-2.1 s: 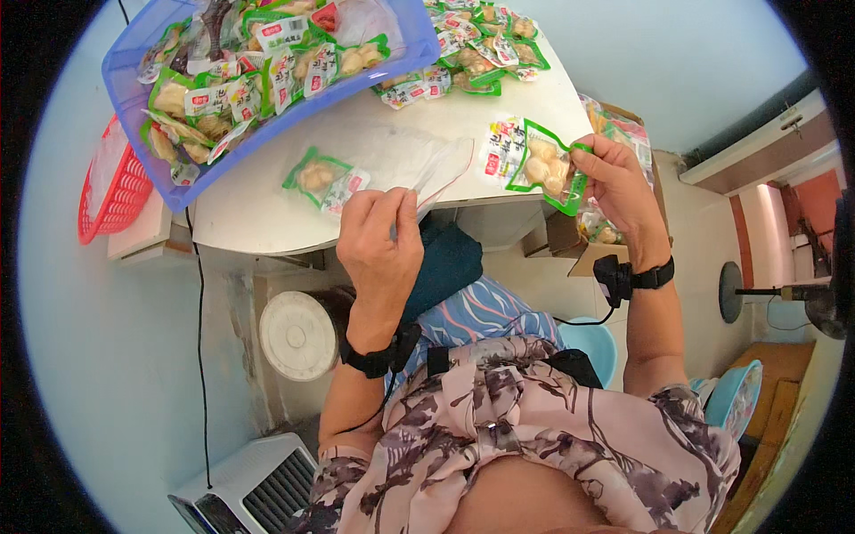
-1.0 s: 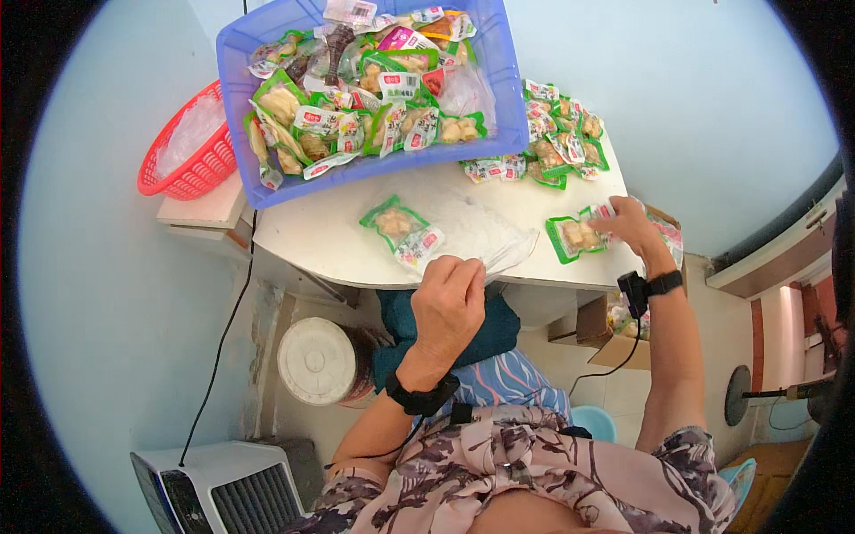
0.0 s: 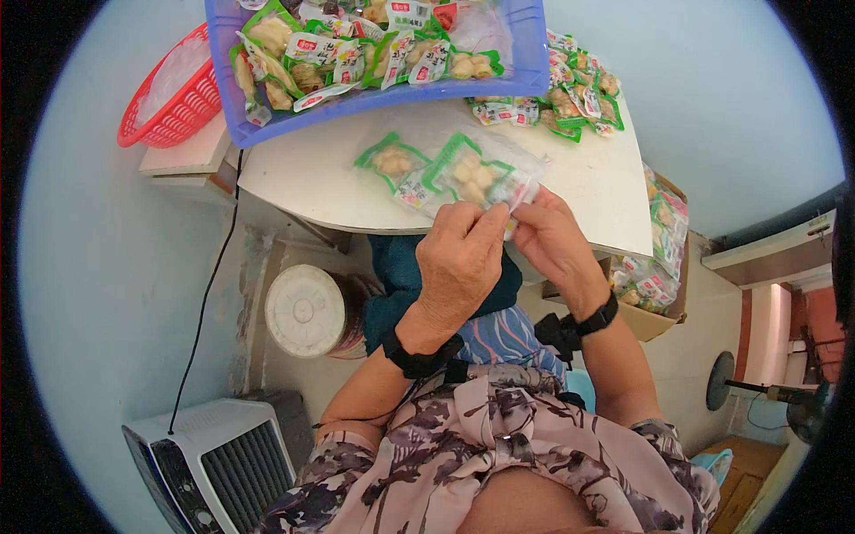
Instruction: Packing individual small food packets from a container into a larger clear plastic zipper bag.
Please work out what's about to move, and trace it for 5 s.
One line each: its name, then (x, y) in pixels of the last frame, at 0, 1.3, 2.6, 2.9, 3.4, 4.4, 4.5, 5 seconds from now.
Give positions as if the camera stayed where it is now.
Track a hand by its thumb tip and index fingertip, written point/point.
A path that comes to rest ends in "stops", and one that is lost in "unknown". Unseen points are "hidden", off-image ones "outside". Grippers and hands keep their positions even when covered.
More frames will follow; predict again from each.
small green snack packet: (478, 178) (452, 135) stops
large green snack packet: (389, 60) (389, 60) (394, 51) outside (584, 241) (423, 167) (414, 165) (404, 152)
left hand: (500, 221)/(502, 206) (495, 227)/(494, 216) (477, 257)/(476, 247) (486, 245)/(483, 240) (480, 229)/(474, 220) (485, 232)/(482, 219) (485, 232)/(481, 220) (495, 240)/(495, 229)
right hand: (511, 193)/(498, 171) (467, 183)/(479, 154) (426, 30)/(414, 13) outside (623, 238)/(616, 209) (464, 179)/(456, 154) (456, 174)/(448, 152) (422, 160)/(425, 146)

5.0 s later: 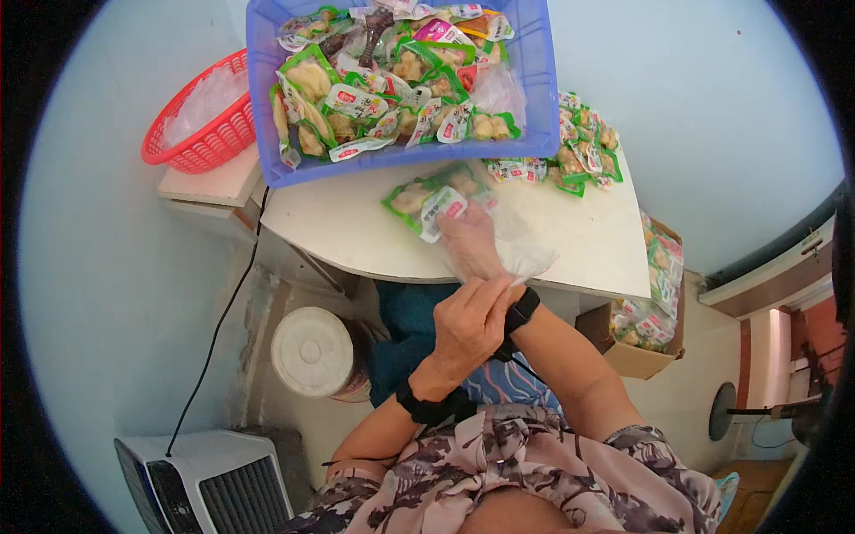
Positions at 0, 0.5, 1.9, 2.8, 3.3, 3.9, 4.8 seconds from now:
clear plastic zipper bag: (473, 224) (473, 227) (470, 236) (466, 248) (475, 249) (477, 233) (474, 241)
left hand: (508, 289)/(508, 279) (502, 290)/(500, 281) (492, 278)/(488, 268) (481, 305)/(481, 297) (452, 265)/(447, 256) (434, 252)/(429, 241) (422, 247)/(419, 238)
right hand: (439, 214)/(442, 201) (440, 223)/(439, 216) (543, 272)/(534, 273) (447, 104)/(457, 123) (550, 225)/(540, 227) (465, 266)/(457, 256) (450, 231)/(433, 209)

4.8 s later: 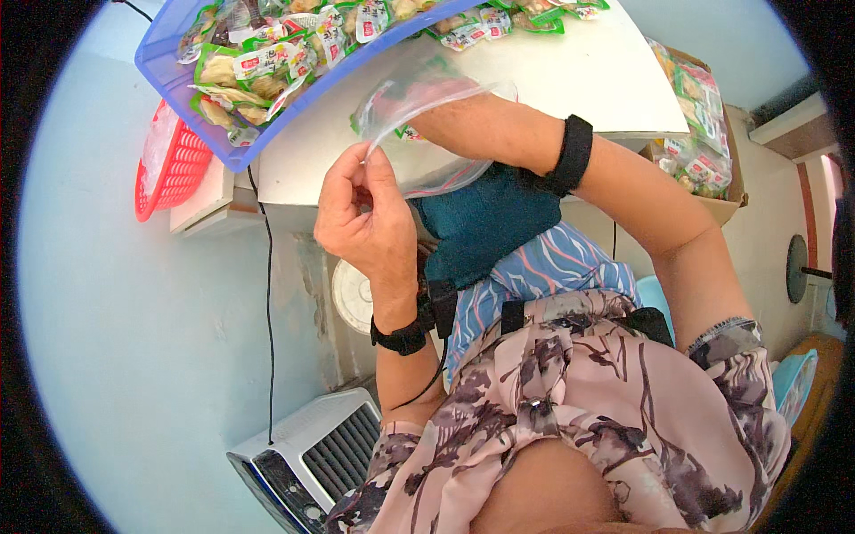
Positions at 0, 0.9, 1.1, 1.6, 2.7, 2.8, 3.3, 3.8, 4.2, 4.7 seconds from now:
clear plastic zipper bag: (430, 120) (441, 123) (436, 126) (445, 134) (447, 128) (447, 130) (439, 136) (442, 134) (445, 128) (445, 126)
left hand: (373, 152)/(367, 144) (413, 174)/(409, 170) (427, 181)/(422, 179) (444, 189)/(435, 189) (447, 163)/(437, 159) (449, 164)/(439, 160) (457, 180)/(446, 175) (468, 189)/(458, 182) (468, 194)/(458, 185) (478, 199)/(466, 183)
right hand: (422, 120)/(391, 107) (506, 181)/(495, 170) (525, 182)/(529, 171) (519, 110)/(508, 89) outside outside outside outside outside outside

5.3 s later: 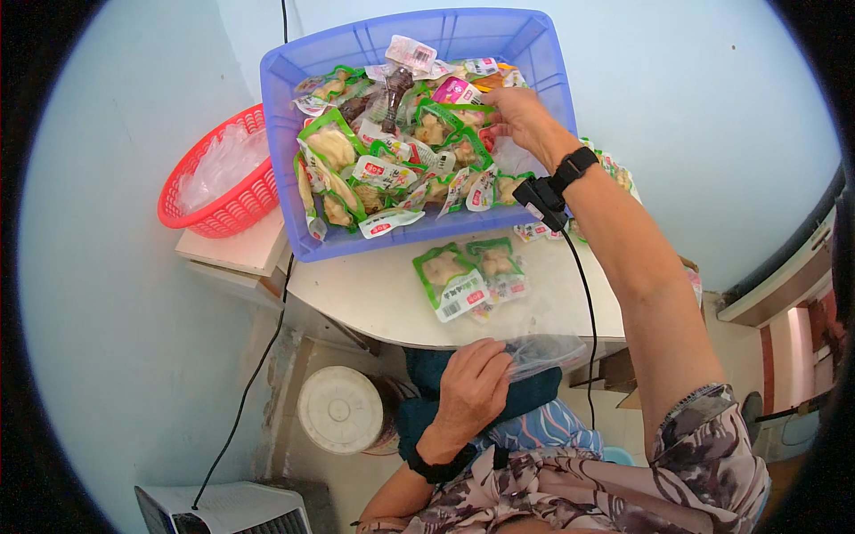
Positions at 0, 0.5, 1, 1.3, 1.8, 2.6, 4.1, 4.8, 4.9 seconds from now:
clear plastic zipper bag: (498, 307) (501, 308) (499, 305) (503, 308) (516, 308) (518, 306) (516, 319) (541, 374) (548, 414)
pink and white snack packet: (458, 93) (455, 97) (470, 76) (569, 133) (604, 369) (514, 290) (515, 276) hidden hidden
left hand: (508, 367)/(507, 357) (508, 366)/(508, 357) (515, 365)/(515, 354) (525, 364)/(527, 354) (537, 339)/(535, 332) (555, 348)/(561, 334) (493, 367)/(510, 344) (460, 371)/(466, 339) (476, 408)/(479, 378)
right hand: (482, 94)/(486, 95) (461, 104)/(479, 103) (485, 71)/(491, 75) (599, 115)/(589, 120) (641, 369)/(624, 345) (535, 317)/(512, 301) (598, 336)/(595, 318) (645, 332)/(637, 310) (639, 357)/(633, 344)

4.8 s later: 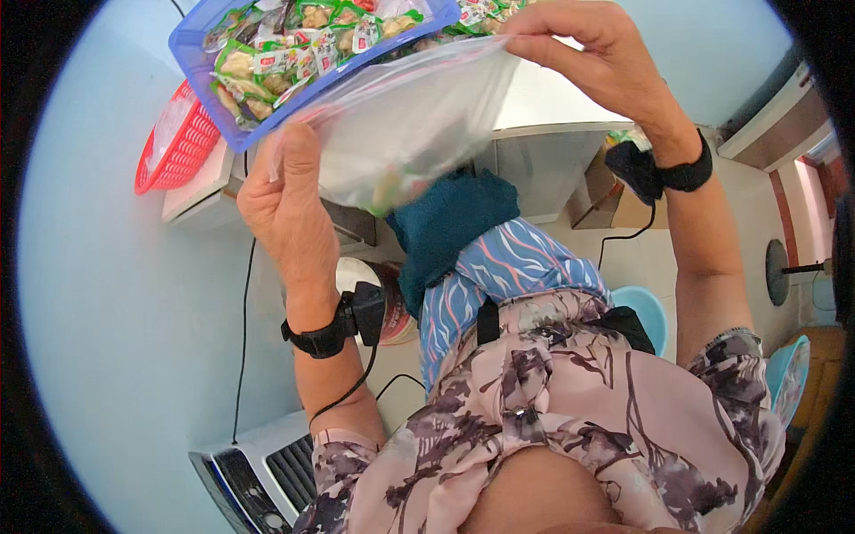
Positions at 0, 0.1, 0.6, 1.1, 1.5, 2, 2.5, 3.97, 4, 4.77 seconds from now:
clear plastic zipper bag: (401, 123) (438, 168) (491, 228) (506, 232) (511, 222) (518, 233) (518, 242) (521, 268) (521, 270) (535, 195)
left hand: (298, 132)/(318, 117) (325, 164)/(342, 149) (407, 225)/(417, 225) (484, 202)/(467, 166) (486, 195)/(478, 188) (487, 213)/(486, 204) (495, 230)/(491, 222) (511, 242)/(506, 241) (512, 243)/(508, 241) (524, 216)/(524, 201)
right hand: (516, 50)/(507, 42) (533, 86)/(526, 80) (555, 144)/(546, 162) (549, 164)/(543, 180) (549, 147)/(543, 156) (537, 189)/(533, 190) (541, 221)/(538, 220) (549, 271)/(527, 239) (548, 268)/(528, 239) (595, 164)/(574, 166)

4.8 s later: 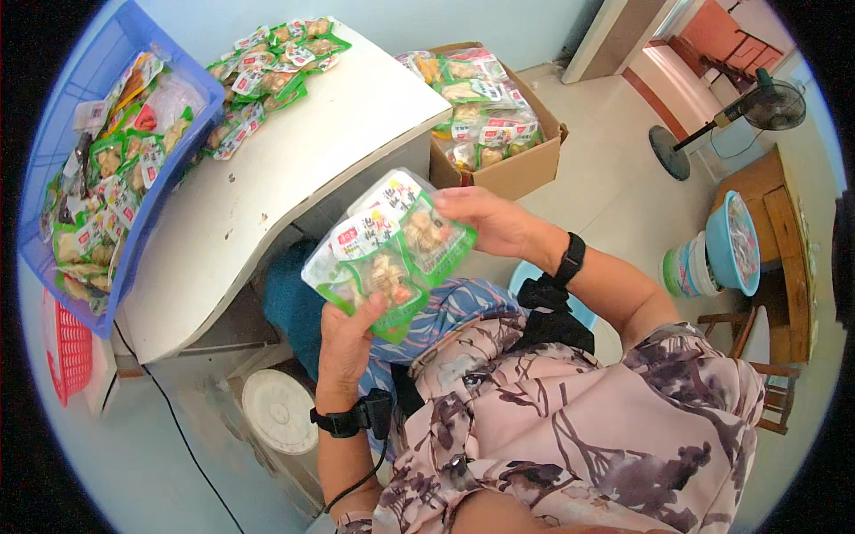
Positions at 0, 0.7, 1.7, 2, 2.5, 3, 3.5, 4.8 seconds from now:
clear plastic zipper bag: (390, 254) (472, 101) (477, 86) stops
left hand: (383, 295)/(380, 267) (433, 232)/(430, 216) (410, 179)/(415, 156) (400, 155)/(395, 105) (390, 185)/(388, 111) (396, 200)/(400, 125) (404, 203)/(402, 138) (400, 180)/(404, 130)
right hand: (438, 201)/(417, 207) (527, 88)/(504, 82) (584, 117)/(584, 115) (586, 272)/(583, 262) (521, 290)/(509, 281) (529, 310)/(521, 301) (534, 312)/(532, 311) (568, 303)/(569, 302)

